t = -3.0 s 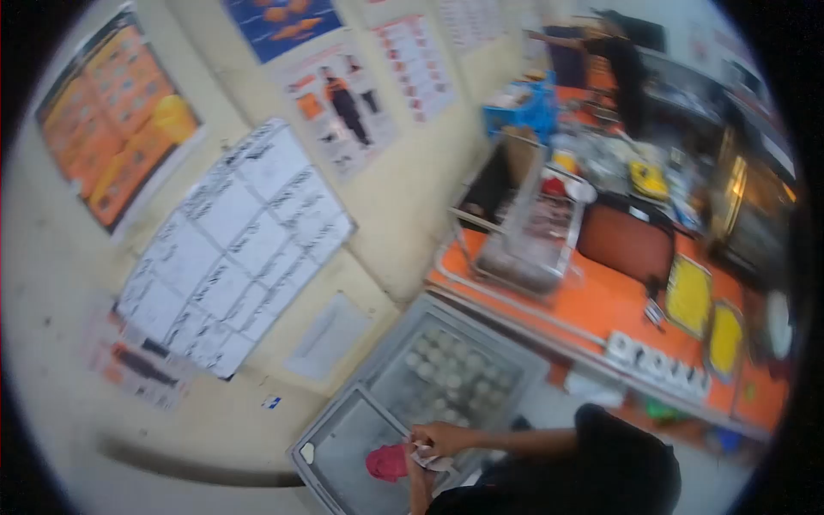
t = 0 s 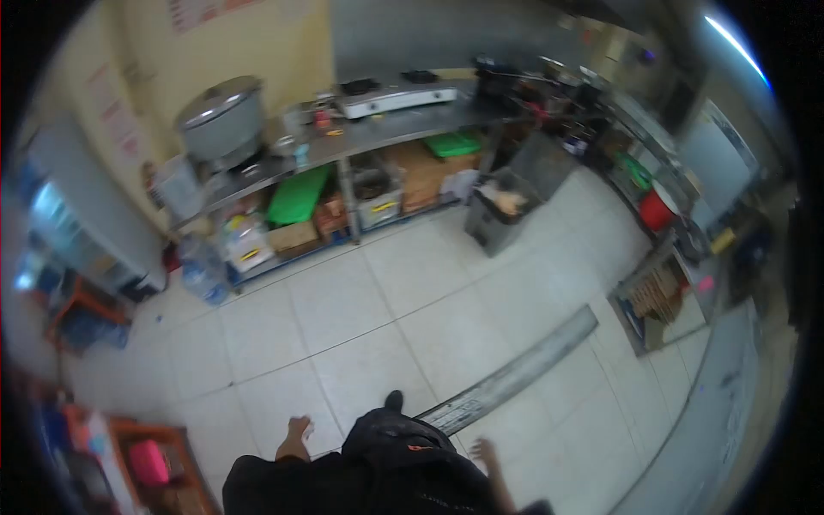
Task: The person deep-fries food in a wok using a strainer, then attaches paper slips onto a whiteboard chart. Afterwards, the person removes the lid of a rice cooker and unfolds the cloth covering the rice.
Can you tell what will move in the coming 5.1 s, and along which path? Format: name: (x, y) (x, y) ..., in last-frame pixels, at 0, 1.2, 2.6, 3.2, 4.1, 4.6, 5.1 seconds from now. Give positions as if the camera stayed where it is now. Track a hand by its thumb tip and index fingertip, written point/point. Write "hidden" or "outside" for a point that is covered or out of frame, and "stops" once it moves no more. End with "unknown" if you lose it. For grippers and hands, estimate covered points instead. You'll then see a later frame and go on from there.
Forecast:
crumpled white paper scraps: (306, 431) (539, 173) hidden hidden hidden hidden hidden
left hand: (314, 420)/(311, 421) (544, 168)/(536, 175) (594, 112)/(596, 113) (634, 187)/(631, 182) (501, 276)/(501, 280) (435, 287)/(437, 290) (224, 297)/(230, 301)
right hand: (475, 439)/(472, 437) (599, 224)/(594, 229) (628, 164)/(626, 166) (604, 176)/(603, 177) (530, 203)/(528, 201) (333, 153)/(333, 155) (207, 84)/(211, 80)

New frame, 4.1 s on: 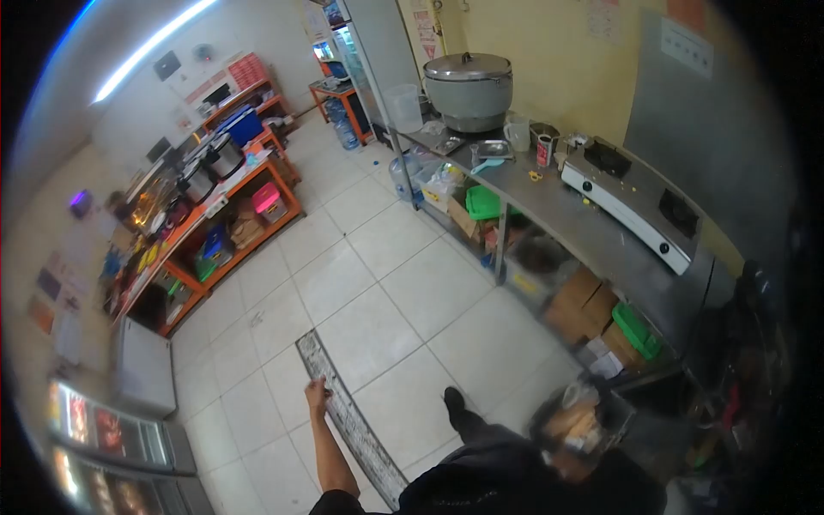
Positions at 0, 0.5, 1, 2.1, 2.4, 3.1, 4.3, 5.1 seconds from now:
large steel rice cooker lid: (467, 66) (467, 66) (464, 66) (443, 29) (436, 50) (418, 192) hidden (423, 190)
left hand: (324, 377)/(328, 381) (365, 340)/(369, 345) (329, 193)/(329, 197) (364, 121)/(363, 124) (375, 122)/(375, 126) (371, 149)/(365, 148) (367, 166)/(364, 169) (352, 153)/(351, 154)
right hand: (547, 457)/(552, 455) (475, 186)/(475, 188) (454, 46)/(459, 45) (429, 17)/(436, 25) (420, 19)/(430, 27) (403, 162)/(400, 170) (418, 182)/(420, 184) (421, 165)/(426, 166)

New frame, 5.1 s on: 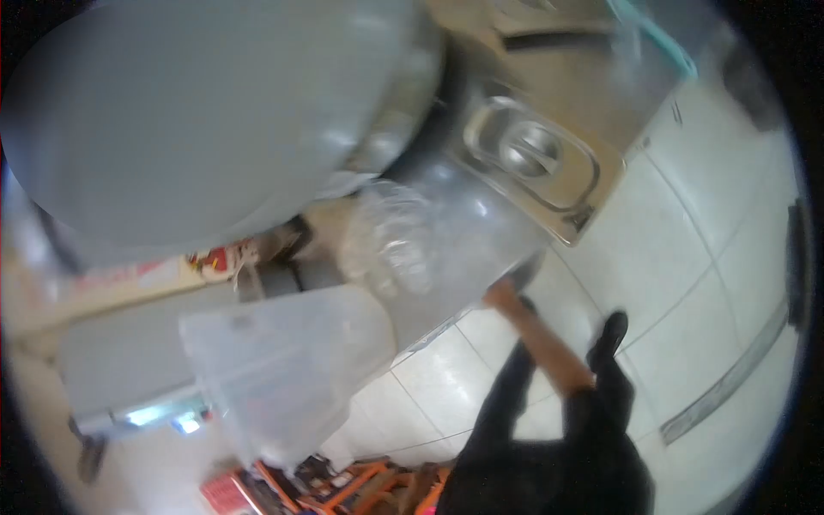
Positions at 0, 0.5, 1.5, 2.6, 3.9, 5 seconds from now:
large steel rice cooker lid: (519, 274) (501, 271) (501, 271) (501, 271) (501, 271) hidden
small open steel food pan: (286, 278) (286, 278) (371, 349) hidden hidden hidden
cream mesh rice cloth: (146, 84) (146, 84) (146, 84) (146, 84) (139, 85) (142, 55)
left hand: (442, 468)/(442, 465) (290, 448)/(301, 436) (336, 408)/(347, 396) unknown
right hand: (478, 281)/(478, 267) (373, 513)/(379, 494) unknown

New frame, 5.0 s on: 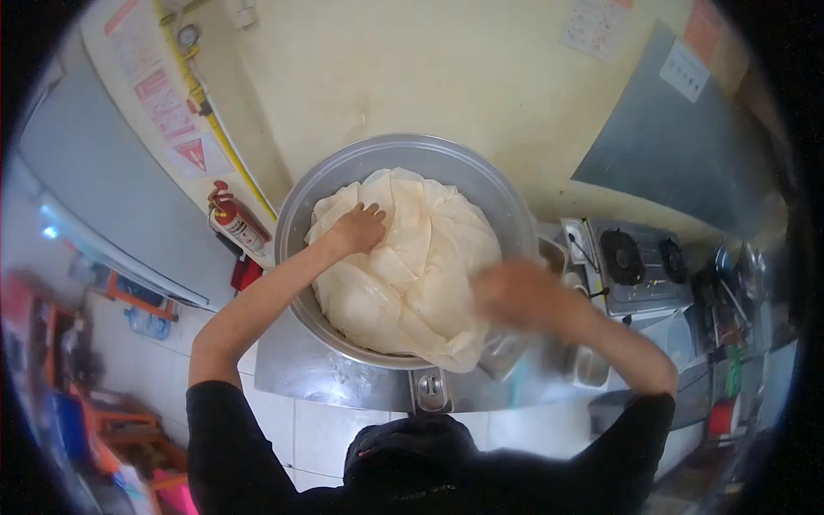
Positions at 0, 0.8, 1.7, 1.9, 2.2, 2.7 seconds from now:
left hand: (368, 245)/(375, 236) (260, 128)/(255, 123) (268, 319)/(274, 307) (266, 366)/(271, 353) (274, 371)/(272, 357) (266, 407)/(265, 403)
right hand: (475, 309)/(487, 295) (583, 392)/(592, 386) (427, 215)/(432, 206) (440, 159)/(445, 151) (548, 91)/(547, 77) (456, 229)/(454, 221)

